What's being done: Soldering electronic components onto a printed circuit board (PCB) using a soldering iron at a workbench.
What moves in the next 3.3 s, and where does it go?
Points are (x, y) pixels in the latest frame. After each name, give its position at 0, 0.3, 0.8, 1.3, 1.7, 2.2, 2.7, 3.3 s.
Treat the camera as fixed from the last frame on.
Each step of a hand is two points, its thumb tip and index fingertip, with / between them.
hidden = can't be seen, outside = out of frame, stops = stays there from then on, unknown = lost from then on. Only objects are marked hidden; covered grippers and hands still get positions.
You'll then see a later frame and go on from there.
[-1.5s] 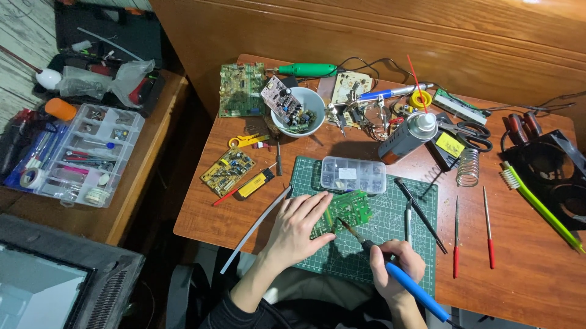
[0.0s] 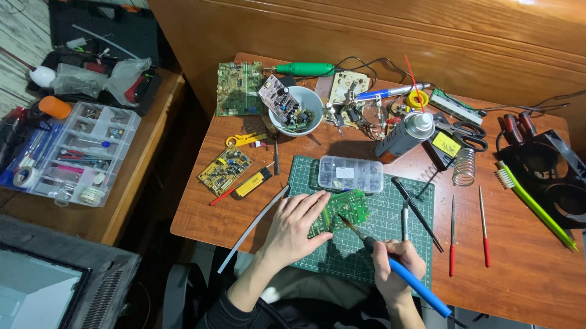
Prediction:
right hand: (380, 241)/(391, 263) (379, 244)/(386, 261) (375, 243)/(381, 255) stops

